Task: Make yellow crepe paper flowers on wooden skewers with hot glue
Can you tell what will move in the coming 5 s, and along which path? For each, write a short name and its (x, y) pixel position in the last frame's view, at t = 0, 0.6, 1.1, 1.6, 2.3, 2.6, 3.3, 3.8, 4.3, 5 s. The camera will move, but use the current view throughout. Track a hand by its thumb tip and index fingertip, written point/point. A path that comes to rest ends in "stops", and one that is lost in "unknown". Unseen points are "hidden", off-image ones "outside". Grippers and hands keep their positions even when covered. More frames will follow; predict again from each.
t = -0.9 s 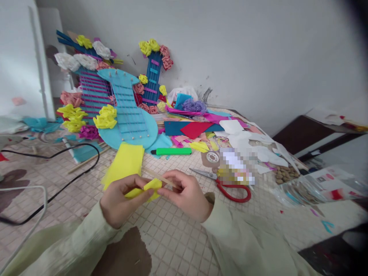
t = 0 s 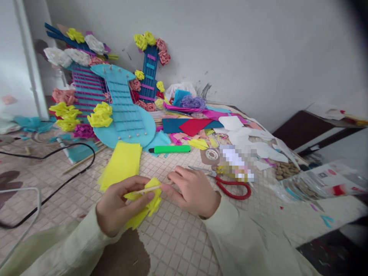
wooden skewer: (156, 188) (155, 186) (152, 187) (151, 194) (162, 188) (162, 189) (166, 182) (167, 185) stops
left hand: (155, 192)/(152, 187) (153, 188)/(150, 187) (152, 189)/(151, 188) (155, 193)/(155, 191) (158, 195)/(156, 187) (156, 193)/(155, 189) (153, 190)/(151, 184) (154, 191)/(152, 181) stops
right hand: (162, 187)/(172, 185) (163, 188)/(156, 184) (167, 189)/(155, 191) (160, 193)/(161, 192) (161, 191)/(165, 185) (160, 191)/(164, 183) (163, 189)/(160, 178) (162, 190)/(160, 179) (164, 187)/(165, 183) (163, 187)/(160, 188)

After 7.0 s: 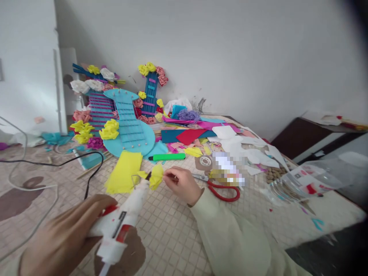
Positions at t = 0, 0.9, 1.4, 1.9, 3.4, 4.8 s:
white hot glue gun: (122, 220) (151, 213) (151, 213) (151, 212) (145, 212) hidden
left hand: (115, 232)/(117, 212) (126, 232)/(129, 207) (126, 230)/(128, 208) (127, 227)/(128, 209) (119, 225)/(121, 209) unknown

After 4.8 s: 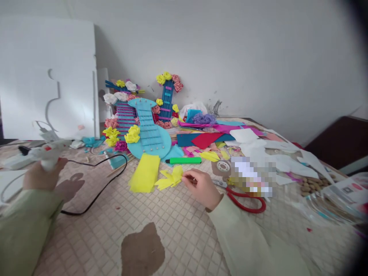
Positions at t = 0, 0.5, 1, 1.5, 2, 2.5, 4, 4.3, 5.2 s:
yellow crepe paper petal strip: (171, 179) (171, 179) (166, 185) (166, 189) (159, 199) (160, 198) (160, 196) (159, 196) (157, 194)
wooden skewer: (187, 177) (187, 177) (184, 182) (182, 185) (178, 189) (176, 190) (177, 190) (177, 191) (175, 194)
white hot glue gun: hidden (58, 158) (66, 161) stops
right hand: (185, 179)/(182, 180) (185, 179)/(183, 180) (181, 183)/(179, 184) (179, 188)/(176, 188) (175, 192)/(173, 191) (175, 191)/(172, 191) (174, 193)/(174, 191) (174, 192)/(174, 191) (177, 193)/(178, 201)

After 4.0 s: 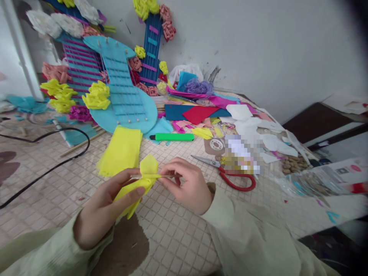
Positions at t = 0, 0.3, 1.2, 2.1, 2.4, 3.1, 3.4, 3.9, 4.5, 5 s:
yellow crepe paper petal strip: (140, 184) (139, 185) (136, 183) (130, 181) (107, 173) (144, 192) (146, 191) (148, 193) (145, 198) (136, 203)
wooden skewer: (164, 176) (164, 177) (162, 181) (156, 181) (154, 173) (173, 185) (167, 194) (162, 193) (155, 181) (145, 179)
left hand: (143, 186)/(142, 175) (145, 186)/(146, 178) (148, 187)/(143, 178) (144, 181)/(139, 177) (121, 169)/(116, 169) (146, 199)/(151, 185) (147, 194)/(154, 184) (149, 194)/(156, 185) (148, 194)/(156, 183) (142, 189)/(149, 178)
right hand: (160, 179)/(161, 178) (160, 179)/(161, 177) (164, 179)/(166, 190) (163, 182)/(157, 191) (168, 177)/(163, 179) (161, 192)/(167, 188) (158, 198)/(162, 194) (156, 197)/(158, 193) (162, 184)/(157, 180) (153, 181)/(148, 179)

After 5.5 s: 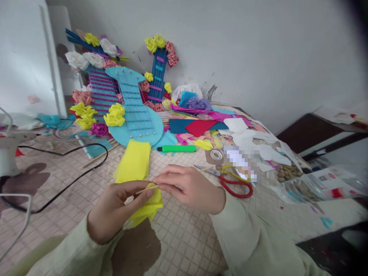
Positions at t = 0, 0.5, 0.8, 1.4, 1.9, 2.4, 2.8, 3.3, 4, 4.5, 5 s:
yellow crepe paper petal strip: (149, 205) (149, 205) (152, 207) (159, 197) (157, 196) (157, 195) (157, 195) (156, 197) stops
wooden skewer: (155, 187) (157, 186) (159, 189) (185, 176) (184, 177) (180, 177) (179, 180) (175, 184) (174, 182) (170, 183) (170, 184)
left hand: (154, 194)/(160, 186) (154, 193)/(159, 185) (154, 197)/(158, 189) (154, 206)/(158, 185) (164, 201)/(169, 188) (162, 199)/(168, 190) (160, 199)/(162, 187) (163, 190)/(166, 186) (162, 190)/(161, 183) (160, 189)/(161, 183) (160, 188)/(159, 185)
right hand: (161, 188)/(151, 185) (166, 189)/(152, 190) (158, 190)/(157, 188) (172, 178)/(173, 173) (171, 179)/(172, 174) (169, 179)/(170, 176) (167, 183)/(168, 178) (166, 187)/(163, 183) (164, 185)/(164, 181) (168, 184)/(162, 185) (167, 186)/(161, 185)

